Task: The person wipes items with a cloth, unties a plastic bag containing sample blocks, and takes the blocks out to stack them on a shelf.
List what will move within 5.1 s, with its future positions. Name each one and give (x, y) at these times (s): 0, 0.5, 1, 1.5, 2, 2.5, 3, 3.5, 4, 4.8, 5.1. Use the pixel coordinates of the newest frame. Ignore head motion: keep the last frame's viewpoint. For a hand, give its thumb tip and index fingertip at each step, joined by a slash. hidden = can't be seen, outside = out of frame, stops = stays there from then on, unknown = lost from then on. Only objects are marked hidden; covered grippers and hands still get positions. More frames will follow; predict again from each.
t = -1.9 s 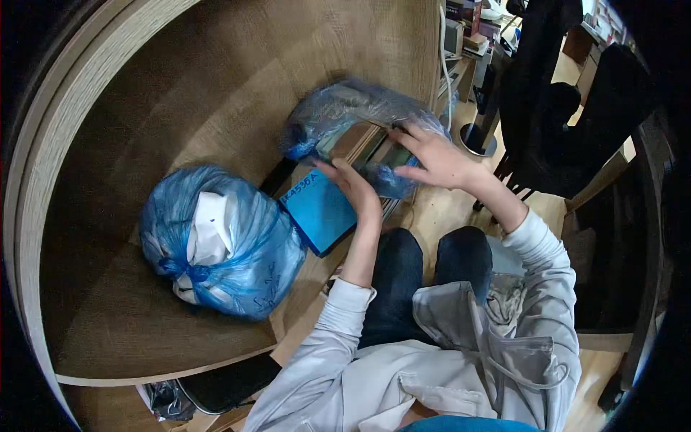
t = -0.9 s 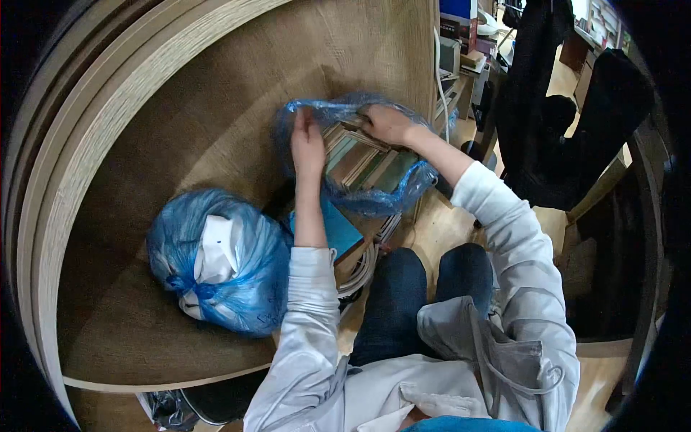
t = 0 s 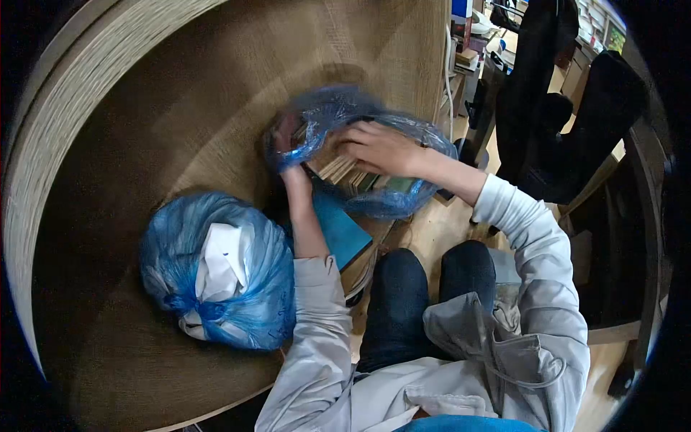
open translucent blue plastic bag: (356, 146) (365, 142) (362, 141) (361, 142) (354, 145) (355, 146) (358, 148) (363, 145) (371, 149) stops
bunch of thin oak veneer samples: (333, 164) (352, 159) (364, 164) (398, 157) stops
left hand: (280, 132)/(291, 117) (317, 131)/(323, 135) (327, 138)/(324, 132) (391, 105)/(382, 101) (396, 120)/(389, 112) (405, 121)/(392, 117) (380, 125)/(369, 111) (447, 201)/(440, 180) (425, 216)/(413, 192) (432, 218)/(440, 192) (432, 230)/(443, 212)
right hand: (355, 161)/(342, 142) (394, 148)/(398, 120) (393, 148)/(392, 120) (407, 148)/(417, 134) (390, 146)/(396, 121) (397, 150)/(404, 125) (394, 147)/(407, 130) (402, 153)/(412, 136) stops

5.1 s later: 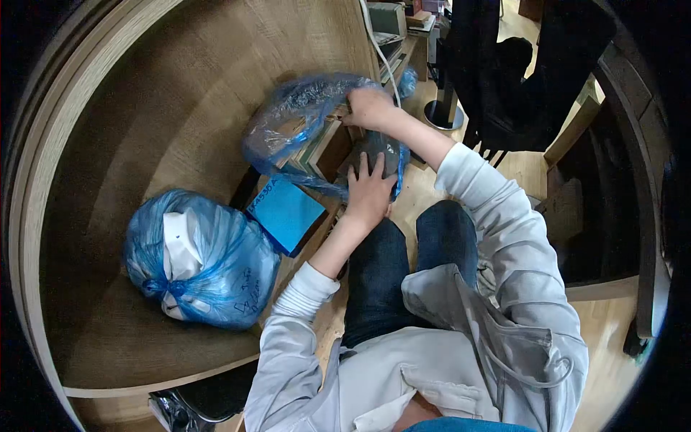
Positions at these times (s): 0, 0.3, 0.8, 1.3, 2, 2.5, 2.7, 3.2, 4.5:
left hand: (384, 194)/(394, 175) (388, 196)/(393, 170) (390, 181)/(394, 164) (345, 160)/(353, 152) (354, 167)/(359, 160) (366, 177)/(370, 168) (363, 174)/(366, 165) (366, 176)/(371, 166) (353, 163)/(352, 145)
right hand: (347, 122)/(356, 106) (351, 121)/(360, 106) (330, 119)/(341, 104) (342, 120)/(330, 114) (331, 120)/(339, 106) (339, 121)/(340, 117) (344, 121)/(347, 118) (338, 123)/(343, 111) (292, 219)/(271, 208)

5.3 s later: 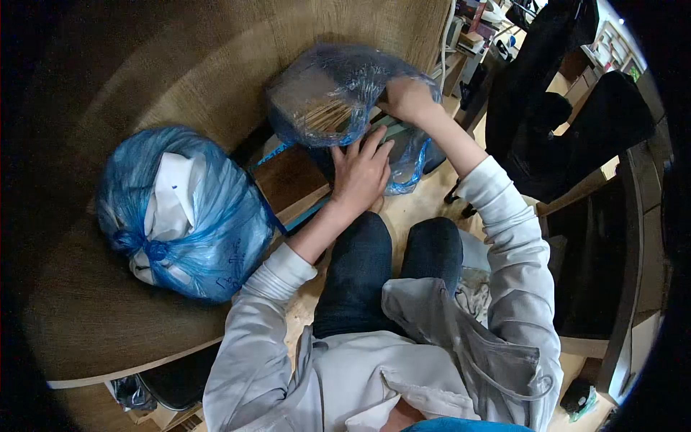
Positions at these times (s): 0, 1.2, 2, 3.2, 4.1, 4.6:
open translucent blue plastic bag: (354, 108) (354, 108) (354, 108) (345, 114) stops
bunch of sample blocks with pale wood face: hidden (398, 114) (260, 175) (333, 177) stops
bunch of thin oak veneer samples: (321, 111) (321, 111) (321, 111) (320, 112) (337, 57) (317, 98)
stack of green and tan sample blocks: hidden hidden hidden (365, 139) (368, 129) (366, 123)
left hand: (385, 162)/(389, 143) (386, 163)/(385, 134) (387, 161)/(386, 138) (325, 106)/(313, 85) (343, 81)/(332, 53) (328, 75)/(316, 48)
right hand: (379, 104)/(392, 94) (400, 99)/(400, 88) (319, 181)/(302, 151) (376, 153)/(397, 112) (380, 150)/(389, 124) (378, 143)/(393, 116)

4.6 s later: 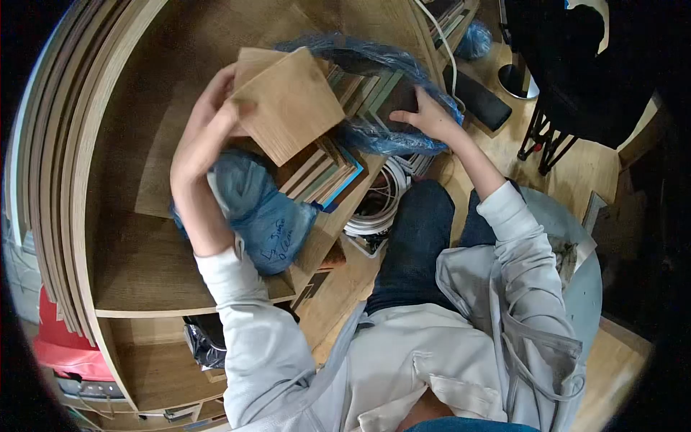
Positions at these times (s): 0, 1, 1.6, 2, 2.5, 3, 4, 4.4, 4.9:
open translucent blue plastic bag: (367, 89) (360, 99) (352, 78) (354, 82) (354, 84) (360, 90) (350, 100) (351, 98) (343, 94)
bunch of thin oak veneer samples: (286, 103) (273, 146) (287, 156) stops
stack of green and tan sample blocks: (378, 97) (374, 107) (375, 104) (372, 107) (376, 107) (380, 115) (381, 120) (388, 112) (378, 108)
bunch of dark green and brown sample blocks: hidden hidden (340, 90) (340, 90) (340, 90) (340, 101) (338, 112) (355, 100) (327, 103)
left hand: (256, 96)/(262, 70) (335, 124)/(335, 116) unknown
right hand: (392, 113)/(406, 82) (386, 111)/(399, 86) (383, 110)/(411, 83) (371, 115)/(409, 87) (382, 113)/(412, 92) (392, 116)/(399, 113) (397, 109)/(401, 107) (380, 111)/(412, 96) (376, 121)/(391, 95)

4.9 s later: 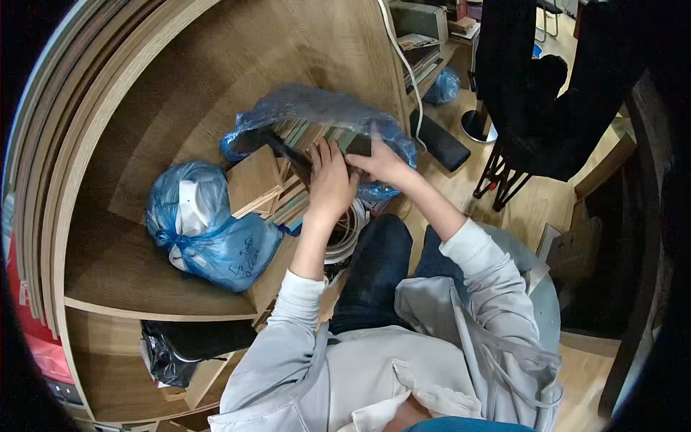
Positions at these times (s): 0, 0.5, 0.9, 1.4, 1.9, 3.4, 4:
open translucent blue plastic bag: (322, 130) (324, 135) (321, 138) (325, 141) stops
stack of green and tan sample blocks: (351, 146) (349, 151) (344, 148) (346, 151) (339, 147) (385, 202) (386, 217)
left hand: (351, 169)/(334, 139) (370, 179)/(374, 174) (342, 174)/(359, 167) (315, 171)/(340, 154) (315, 170)/(343, 153) (367, 220)/(320, 176) (318, 215)/(345, 191)
right hand: (348, 157)/(363, 134) (364, 156)/(375, 143) (345, 137)/(360, 131) (332, 130)/(345, 132) (313, 129)/(339, 125) (400, 208)/(396, 190) (388, 246)/(400, 206)

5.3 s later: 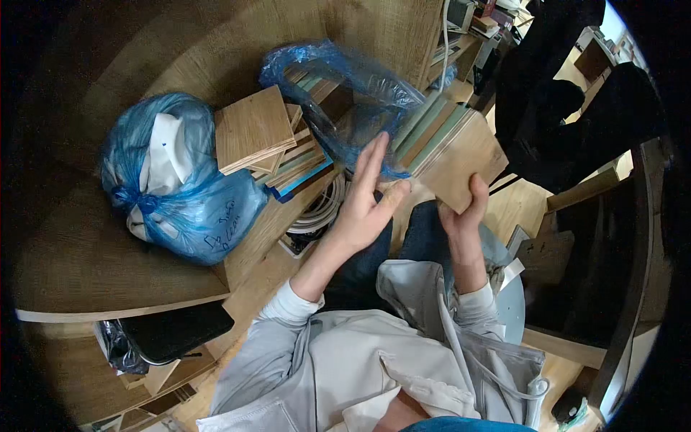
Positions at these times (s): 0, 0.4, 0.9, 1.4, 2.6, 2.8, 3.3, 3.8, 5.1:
open translucent blue plastic bag: (345, 103) (350, 115) (357, 68) (361, 84) (361, 84) (361, 84) (362, 87) (349, 90) (361, 90)
stack of green and tan sample blocks: (448, 149) (441, 127) (397, 86) (420, 101) (239, 111) stops
bunch of dark green and brown sample blocks: (318, 93) (318, 93) (318, 93) (318, 93) (318, 93) (318, 93) (324, 84) (334, 87) (366, 91)
left hand: (404, 185)/(372, 131) (330, 55)/(341, 23) outside (431, 74)/outside (232, 167)/(169, 152) (313, 222)/(294, 190) (381, 133)/(362, 111) (354, 136)/(323, 125) (359, 107)/(347, 100)
right hand: (474, 175)/(459, 149) (479, 146)/(456, 115) (409, 83)/(413, 64) (454, 100)/(425, 88) (282, 58)/(301, 80) (353, 81)/(342, 68) (352, 106)/(320, 78) (357, 90)/(328, 63) (383, 113)/(381, 84)

